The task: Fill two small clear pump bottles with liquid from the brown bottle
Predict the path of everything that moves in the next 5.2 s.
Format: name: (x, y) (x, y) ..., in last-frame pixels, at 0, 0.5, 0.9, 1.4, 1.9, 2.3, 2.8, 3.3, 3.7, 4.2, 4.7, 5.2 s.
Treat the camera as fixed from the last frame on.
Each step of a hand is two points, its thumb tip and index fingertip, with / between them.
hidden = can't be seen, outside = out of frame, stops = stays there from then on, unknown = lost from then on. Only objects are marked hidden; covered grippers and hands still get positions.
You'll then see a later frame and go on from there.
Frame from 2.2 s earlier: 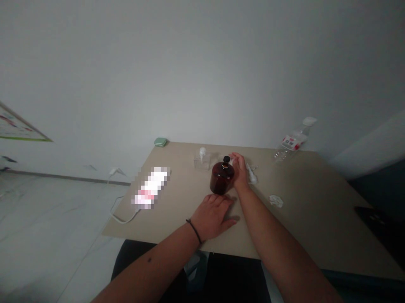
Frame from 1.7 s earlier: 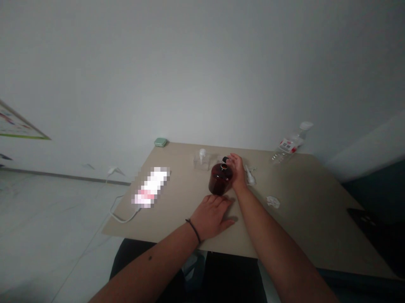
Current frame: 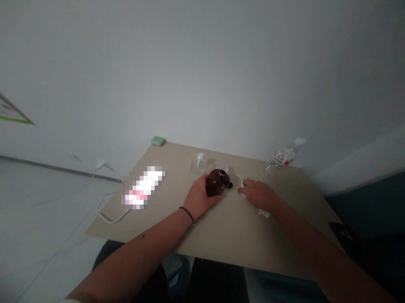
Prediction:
brown bottle: (217, 182) (194, 173) (191, 171) stops
small clear bottle: (221, 168) (221, 168) (221, 168) (219, 180) stops
white pump head: (242, 184) (236, 155) (224, 164) (221, 173) stops
left hand: (218, 198)/(210, 176) (198, 184)/(190, 168) (197, 186)/(189, 171) (220, 189)/(216, 171) (220, 188)/(216, 172) (219, 188)/(217, 171) (219, 189)/(216, 170) (220, 189)/(218, 171) (220, 189)/(216, 170) stops
right hand: (248, 193)/(240, 193) (232, 156)/(234, 154) (220, 166)/(223, 163) (218, 175)/(218, 171) (219, 174)/(217, 172) (217, 174)/(220, 173) (221, 175)/(219, 170) (223, 175)/(220, 170) (222, 177)/(222, 170) (235, 171)/(224, 173) (229, 178)/(225, 177) (221, 176)/(222, 174)

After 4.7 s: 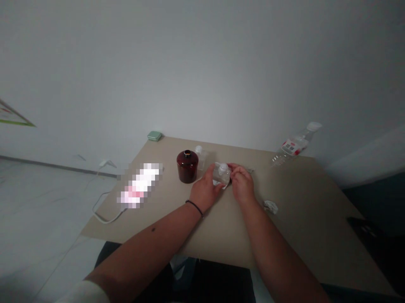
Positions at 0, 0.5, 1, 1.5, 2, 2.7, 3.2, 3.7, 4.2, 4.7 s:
brown bottle: (187, 167) (187, 167) (187, 167) (187, 167) (187, 167) (187, 167) (188, 164) (197, 172) (236, 166) (232, 158)
small clear bottle: (221, 177) (220, 177) (220, 176) (221, 175) (221, 176) (211, 164) stops
white pump head: (223, 167) (224, 167) (223, 167) (225, 166) (224, 166) (217, 152) stops
left hand: (221, 185)/(213, 165) (221, 185)/(215, 166) (221, 184)/(215, 167) (221, 184)/(216, 167) (221, 184)/(216, 166) (220, 200)/(229, 194) (198, 177)/(188, 162) (199, 185)/(190, 165) (200, 179)/(201, 170) (200, 178)/(201, 177)
right hand: (231, 172)/(227, 170) (221, 170)/(223, 168) (219, 168)/(219, 166) (219, 170)/(218, 164) (221, 169)/(219, 166) (208, 153)/(218, 155) (246, 205)/(248, 212) (204, 193)/(214, 175) (231, 163)/(243, 154) (225, 155)/(238, 147)

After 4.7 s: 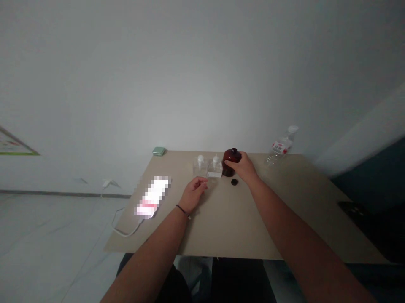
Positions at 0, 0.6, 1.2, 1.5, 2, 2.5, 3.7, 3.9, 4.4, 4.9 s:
small clear bottle: (200, 168) (200, 168) (200, 168) (200, 168) (202, 167) (199, 165) (214, 195) stops
white pump head: (201, 159) (201, 159) (201, 159) (201, 159) (200, 159) (197, 158) (214, 184) stops
left hand: (207, 183)/(207, 182) outside/(256, 282) (198, 177)/(195, 177) (203, 175)/(187, 159) (206, 173)/(190, 153) (202, 171)/(185, 152) (221, 205)/(213, 182) stops
right hand: (225, 161)/(234, 153) (246, 174)/(245, 168) (235, 183)/(232, 174) (237, 179)/(236, 173) (239, 178)/(237, 174) (239, 178)/(236, 175) (212, 188)/(212, 186) (214, 190)/(212, 188) (212, 190)/(213, 178) (214, 192)/(211, 177)

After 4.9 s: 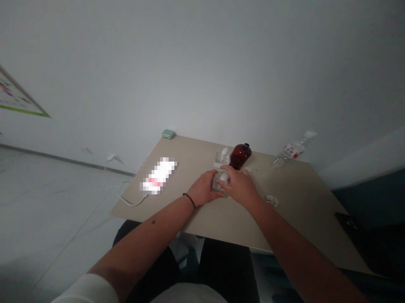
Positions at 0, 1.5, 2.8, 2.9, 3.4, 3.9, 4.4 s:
white pump head: (223, 177) (227, 179) (261, 174) (272, 175) (259, 177) (255, 176) (255, 176)
right hand: (221, 182)/(220, 168) (222, 183)/(228, 175) (257, 175)/(257, 174) (266, 177)/(267, 173) (261, 183)/(253, 176) (269, 185)/(259, 174) (270, 200)/(264, 196)

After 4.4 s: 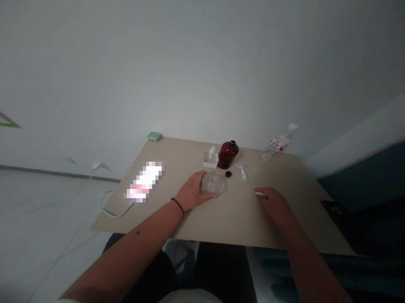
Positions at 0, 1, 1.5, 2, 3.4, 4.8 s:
black bottle cap: (228, 174) (228, 174) (228, 174) (228, 174) (225, 172) (214, 175)
crumpled white tissue: (261, 194) (217, 180) (204, 169) hidden (238, 195) (238, 195)
left hand: (212, 196)/(208, 174) (212, 196)/(208, 173) (213, 198)/(201, 163) (210, 188)/(217, 179) (213, 198)/(204, 168) (213, 197)/(207, 173)
right hand: (259, 194)/(253, 191) (220, 178)/(212, 176) (210, 171)/(201, 166) (199, 180)/(192, 177) (226, 173)/(225, 174) (212, 177)/(212, 171)

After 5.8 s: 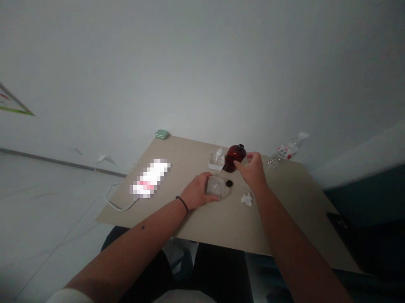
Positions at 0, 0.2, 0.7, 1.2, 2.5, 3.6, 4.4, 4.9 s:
brown bottle: (235, 157) (235, 158) (254, 178) (239, 192) stops
right hand: (234, 162)/(244, 154) (229, 159)/(245, 147) (251, 176)/(260, 160) (238, 201)/(236, 178) (243, 201)/(238, 181) (245, 199)/(236, 180) stops

